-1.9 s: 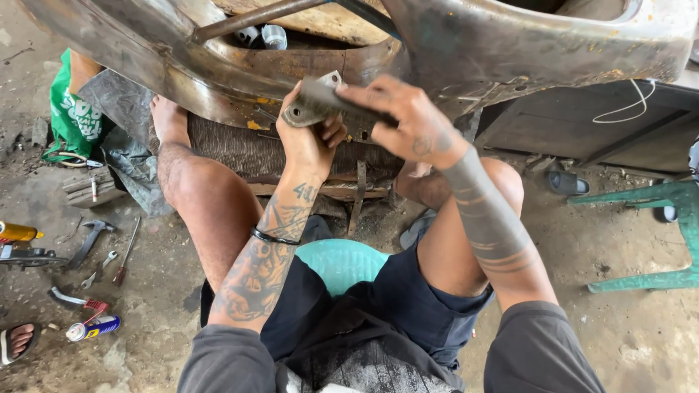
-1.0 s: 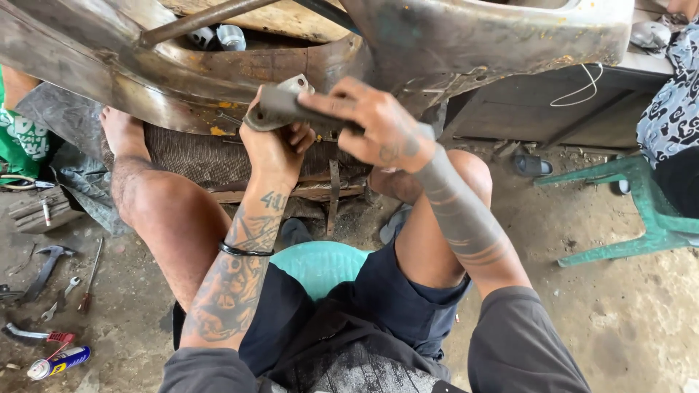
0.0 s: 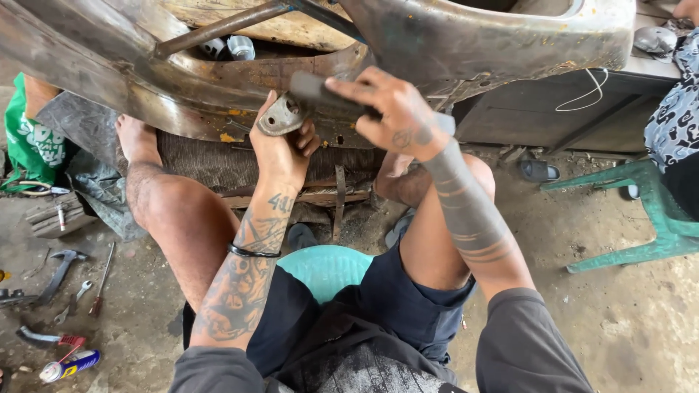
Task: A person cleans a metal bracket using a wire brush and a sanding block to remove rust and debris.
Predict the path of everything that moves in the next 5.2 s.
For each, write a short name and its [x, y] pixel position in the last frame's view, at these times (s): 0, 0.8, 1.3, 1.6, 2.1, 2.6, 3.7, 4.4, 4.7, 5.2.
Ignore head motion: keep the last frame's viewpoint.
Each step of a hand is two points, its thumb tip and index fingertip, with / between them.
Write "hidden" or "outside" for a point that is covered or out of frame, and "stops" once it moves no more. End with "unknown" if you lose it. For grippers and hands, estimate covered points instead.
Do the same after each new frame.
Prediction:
long dark sanding block: [358, 102] [340, 126] [348, 112] [341, 126] [356, 106] [340, 133] [345, 120] [351, 117] [344, 127] [356, 107]
right hand: [367, 113]/[328, 81] [357, 135]/[312, 110] [361, 123]/[323, 93] [356, 134]/[315, 108] [371, 116]/[330, 87] [359, 140]/[311, 117] [358, 130]/[318, 100] [371, 125]/[324, 96] [360, 135]/[315, 110] [372, 119]/[331, 87]

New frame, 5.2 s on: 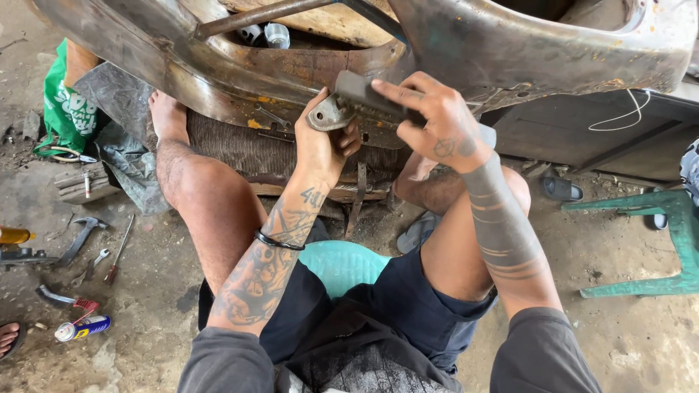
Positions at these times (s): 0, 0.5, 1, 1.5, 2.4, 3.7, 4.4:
long dark sanding block: [399, 107] [384, 127] [400, 106] [390, 125] [400, 111] [391, 125] [396, 116]
right hand: [413, 121]/[376, 84] [399, 138]/[358, 109] [414, 122]/[377, 86] [404, 139]/[360, 107] [415, 126]/[374, 91] [406, 138]/[362, 106] [411, 131]/[371, 98]

